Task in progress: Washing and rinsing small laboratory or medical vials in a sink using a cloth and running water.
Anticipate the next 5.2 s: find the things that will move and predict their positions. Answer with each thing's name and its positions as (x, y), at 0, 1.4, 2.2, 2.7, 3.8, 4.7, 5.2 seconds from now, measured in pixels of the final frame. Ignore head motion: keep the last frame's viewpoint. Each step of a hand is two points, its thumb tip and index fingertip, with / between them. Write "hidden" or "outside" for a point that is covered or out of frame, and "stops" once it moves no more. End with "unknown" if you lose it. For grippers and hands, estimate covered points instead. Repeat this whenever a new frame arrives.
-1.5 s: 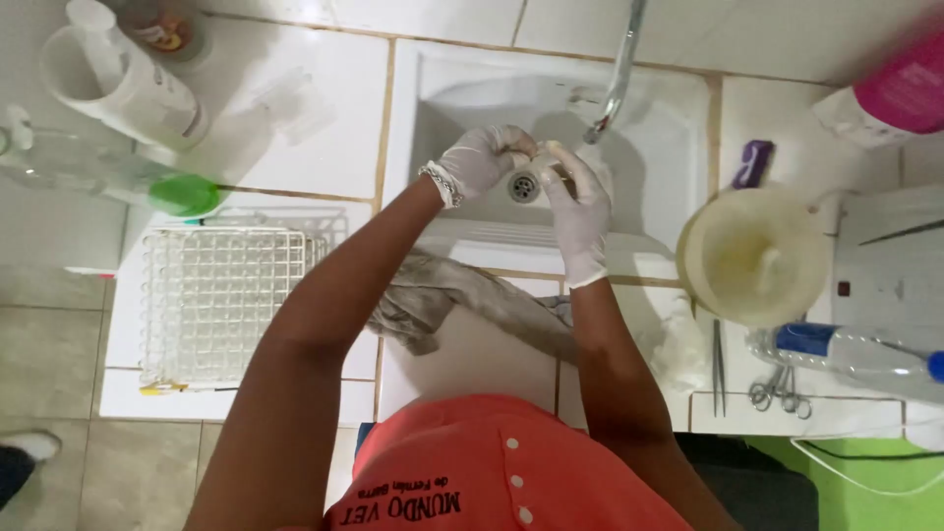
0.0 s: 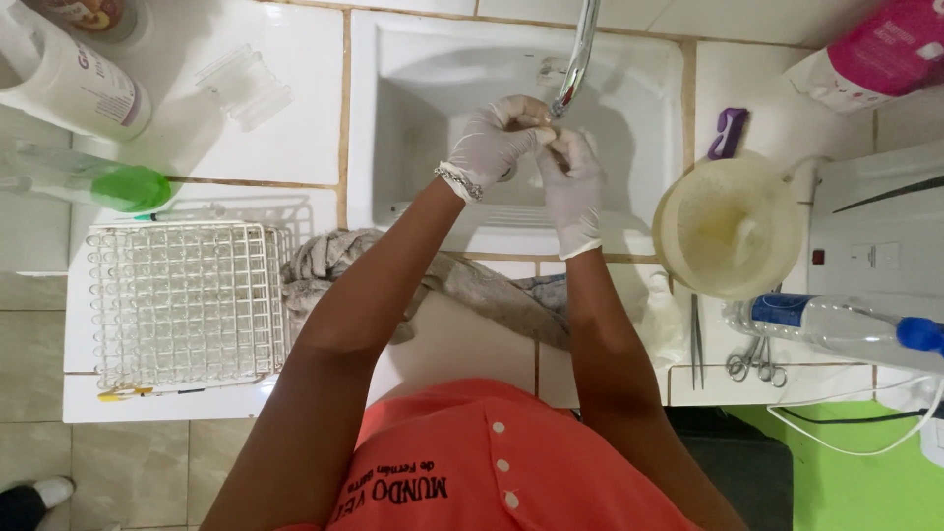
clear glass test tube: (547, 127) (531, 133) (526, 139) (533, 128) (542, 133) (533, 123) (533, 121)
left hand: (550, 132)/(548, 120) (522, 159)/(530, 149) (521, 168)/(523, 156) (524, 119)/(520, 117) (545, 133)/(553, 126) (512, 126)/(518, 121) (511, 123)/(516, 119)
right hand: (540, 147)/(541, 134) (525, 127)/(546, 113) (527, 124)/(546, 107) (548, 141)/(558, 132) (526, 149)/(542, 125) (531, 155)/(536, 134) (542, 152)/(546, 131)

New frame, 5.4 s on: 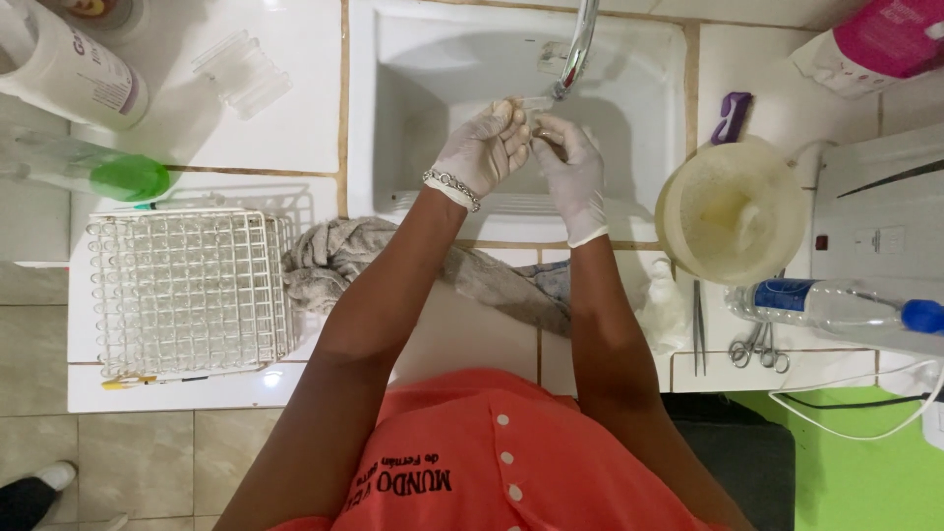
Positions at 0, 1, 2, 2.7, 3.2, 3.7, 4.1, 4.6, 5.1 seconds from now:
clear glass test tube: (531, 105) (530, 104) (523, 122) (533, 122) (536, 128) (468, 187) (264, 280) (231, 315) (249, 308)
left hand: (508, 106)/(513, 102) (511, 105)/(517, 99) (520, 122)/(518, 110) (532, 121)/(539, 108) (552, 138)/(547, 125) (461, 205)/(470, 199) (272, 292)/(272, 273) (234, 325)/(227, 296) (234, 331)/(238, 319)
right hand: (537, 138)/(542, 116) (539, 144)/(538, 117) (532, 135)/(537, 116) (535, 140)/(539, 122) (537, 136)/(534, 137) (513, 191)/(516, 170) (506, 205)/(505, 190) (496, 212)/(495, 198) (496, 209)/(493, 195)

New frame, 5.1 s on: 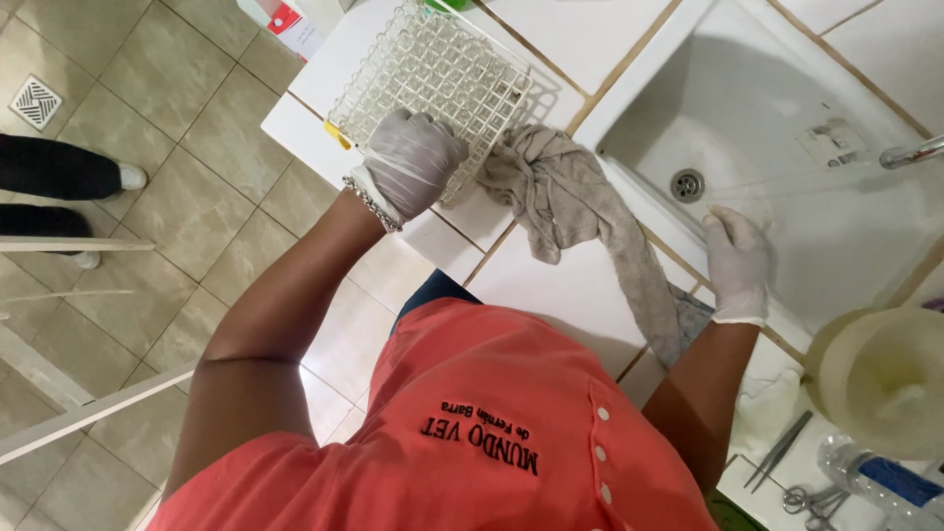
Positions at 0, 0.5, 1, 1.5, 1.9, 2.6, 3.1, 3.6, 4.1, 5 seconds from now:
clear glass test tube: hidden hidden outside outside (763, 164) (803, 173) (813, 171) (821, 163) (824, 168) (810, 160)
left hand: (430, 159)/(439, 153) (526, 42)/(540, 33) outside outside (743, 187)/(755, 180) (770, 181)/(778, 188) (817, 177)/(822, 167) (829, 178)/(836, 165) (833, 175)/(838, 161) (744, 158)/(740, 157)
right hand: (712, 221)/(710, 208) (696, 222)/(695, 212) (709, 228)/(706, 219) (739, 212)/(732, 198) (794, 165)/(816, 152) (837, 156)/(866, 150) (806, 179)/(819, 178) (815, 166)/(829, 166) (812, 168)/(824, 160) (828, 145)/(848, 141)

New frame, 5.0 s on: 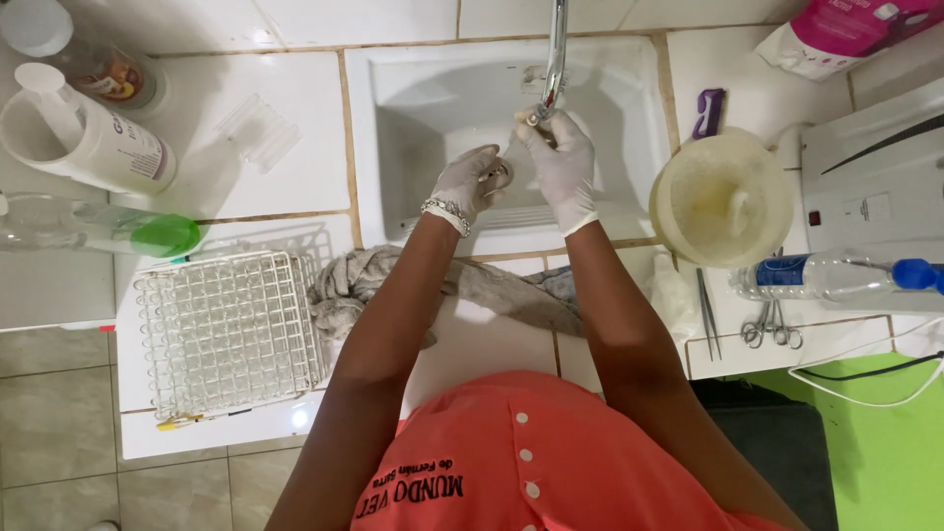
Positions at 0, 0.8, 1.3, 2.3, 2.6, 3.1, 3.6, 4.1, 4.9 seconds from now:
clear glass test tube: (515, 139) (517, 140) (532, 144) (533, 130) (614, 118) (639, 94) (594, 126) (537, 139) (468, 170)
left hand: (493, 151)/(494, 148) (491, 149)/(497, 154) (531, 125)/(527, 114) (529, 142)/(531, 129) (489, 168)/(493, 164) (486, 169)/(488, 164) (486, 193)/(486, 190) (469, 229)/(468, 223) (455, 246)/(451, 246)
right hand: (514, 122)/(523, 110) (529, 116)/(533, 112) (532, 158)/(542, 149) (554, 121)/(562, 119) (600, 120)/(627, 97) (609, 99)/(664, 45) (598, 117)/(606, 109) (544, 135)/(540, 140) (461, 172)/(456, 163)

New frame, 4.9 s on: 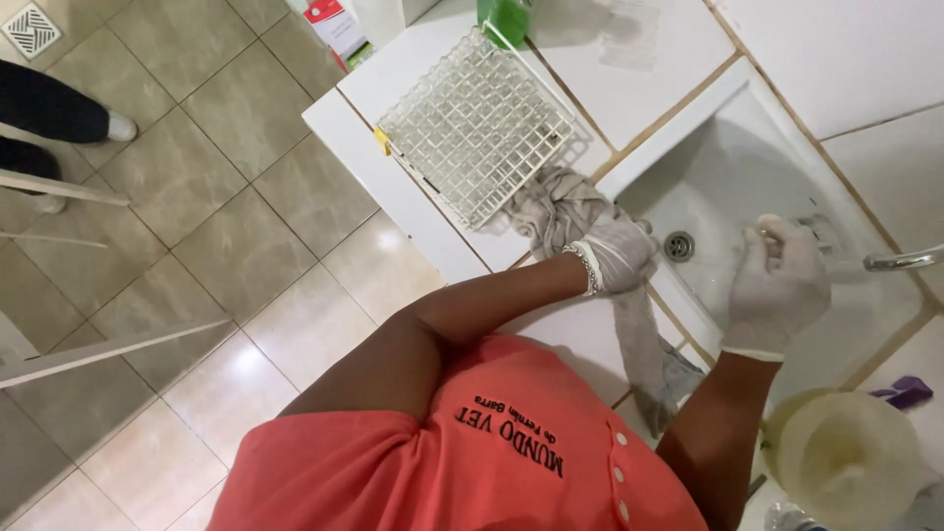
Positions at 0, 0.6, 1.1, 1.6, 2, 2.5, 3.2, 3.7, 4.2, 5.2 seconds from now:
clear glass test tube: (767, 239) (532, 158) (502, 167) hidden hidden hidden hidden hidden hidden hidden
clear glass test tube: hidden hidden hidden hidden hidden (614, 58) (798, 266) (798, 263) (811, 261) (783, 262)
left hand: (652, 265)/(640, 261) (625, 248)/(625, 237) (554, 209)/(558, 200) (594, 164)/(601, 154) (644, 112)/(656, 96) (620, 94)/(628, 72) (781, 271)/(797, 272) (757, 265)/(766, 267) (789, 252)/(786, 261) (756, 259)/(750, 266)
right hand: (757, 234)/(769, 225) (525, 172)/(532, 149) (497, 175)/(497, 165) (511, 176)/(508, 158) (710, 243)/(709, 224) (711, 286)/(707, 273) (812, 271)/(830, 268) (830, 262)/(847, 263) (841, 259)/(853, 262) (812, 261)/(828, 262)

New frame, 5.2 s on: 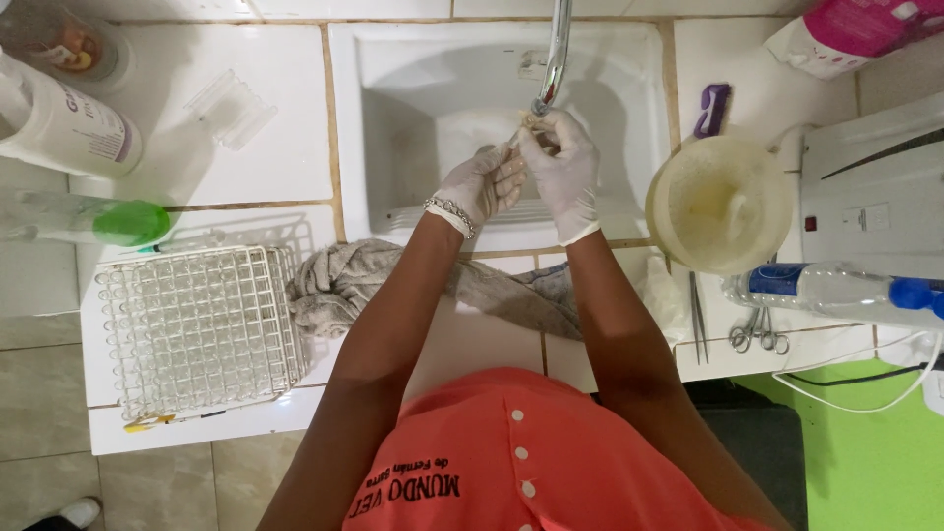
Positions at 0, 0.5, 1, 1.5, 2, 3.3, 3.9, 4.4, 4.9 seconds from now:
left hand: (506, 146)/(511, 153) (535, 127)/(529, 116) (518, 109)/(520, 103) (528, 126)/(532, 120) (505, 121)/(510, 103) (489, 139)/(488, 128) (535, 128)/(530, 114) (522, 112)/(529, 105) (517, 124)/(520, 102)
right hand: (517, 131)/(527, 118) (522, 146)/(521, 137) (517, 147)/(514, 142) (520, 144)/(519, 146) (511, 143)/(509, 136) (503, 134)/(514, 124) (503, 145)/(511, 132) (515, 140)/(517, 124) (508, 142)/(512, 140)

